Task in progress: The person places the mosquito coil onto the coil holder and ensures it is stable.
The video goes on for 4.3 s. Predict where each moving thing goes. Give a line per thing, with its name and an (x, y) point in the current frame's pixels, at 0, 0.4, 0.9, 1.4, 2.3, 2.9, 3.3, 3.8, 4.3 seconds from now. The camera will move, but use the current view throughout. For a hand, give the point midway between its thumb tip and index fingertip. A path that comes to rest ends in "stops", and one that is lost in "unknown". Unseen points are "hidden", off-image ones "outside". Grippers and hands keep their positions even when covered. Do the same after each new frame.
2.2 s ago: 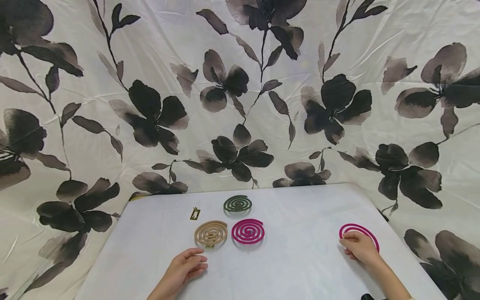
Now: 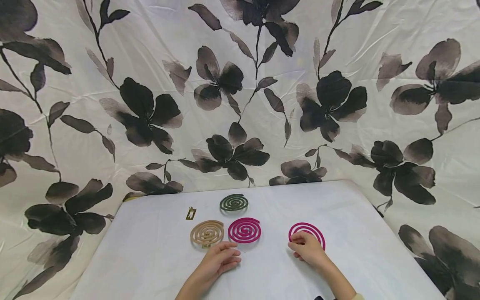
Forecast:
left hand: (230, 246) (238, 246) (244, 245) (250, 245) (264, 238) (272, 234) stops
right hand: (282, 241) (276, 241) (275, 240) (283, 232) (297, 227) (305, 228) (306, 230) (306, 232) (304, 229)

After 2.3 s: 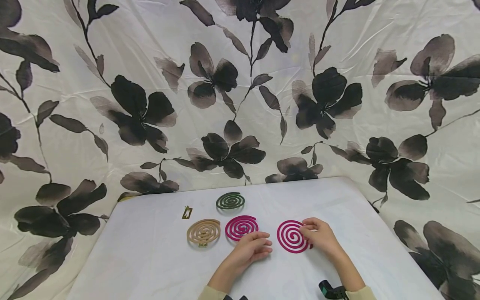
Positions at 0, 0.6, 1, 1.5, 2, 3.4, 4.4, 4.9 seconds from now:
magenta spiral mosquito coil: (294, 237) (294, 237) (294, 237) (295, 236) (295, 234) (294, 236) (279, 241) (268, 243)
left hand: (261, 236) (268, 232) (269, 231) (270, 230) (271, 231) (271, 231) (261, 233) (249, 233)
right hand: (294, 224) (301, 226) (303, 228) (302, 230) (300, 226) (296, 225) (280, 225) (268, 227)

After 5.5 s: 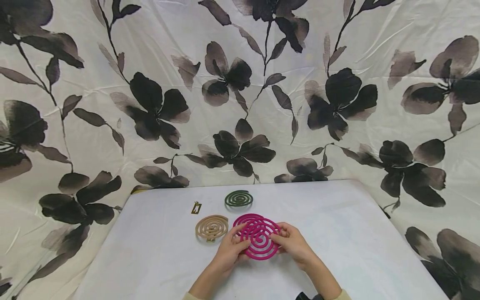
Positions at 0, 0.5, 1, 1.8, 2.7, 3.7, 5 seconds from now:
magenta spiral mosquito coil: (260, 239) (250, 243) (238, 244) (224, 240) (213, 235) (199, 225) (192, 197)
left hand: (242, 230) (232, 233) (221, 235) (208, 234) (197, 230) (183, 218) (180, 191)
right hand: (262, 230) (252, 234) (240, 234) (226, 232) (215, 230) (200, 221) (193, 196)

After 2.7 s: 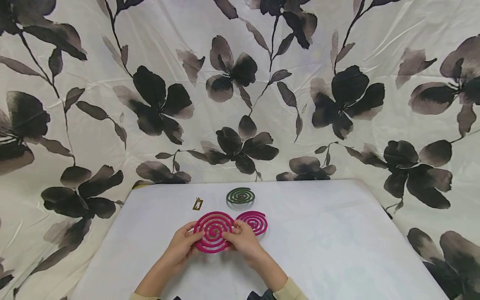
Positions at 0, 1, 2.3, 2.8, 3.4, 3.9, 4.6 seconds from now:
magenta spiral mosquito coil: (215, 232) (201, 222) (194, 194) (195, 190) (195, 190) (198, 191) (198, 193)
left hand: (199, 227) (185, 214) (182, 187) (183, 185) (183, 184) (187, 186) (187, 189)
right hand: (217, 227) (202, 218) (195, 193) (196, 189) (195, 187) (197, 188) (196, 191)

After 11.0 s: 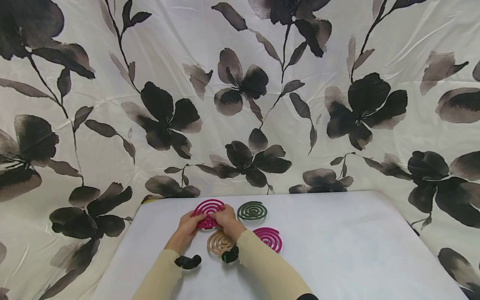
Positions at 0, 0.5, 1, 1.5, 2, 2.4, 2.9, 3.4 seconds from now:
left hand: (198, 211) (198, 212) (197, 211) (196, 211) (194, 214) (190, 217) (185, 222) (177, 227)
right hand: (209, 209) (209, 210) (210, 211) (213, 211) (214, 213) (214, 217) (219, 222) (228, 222)

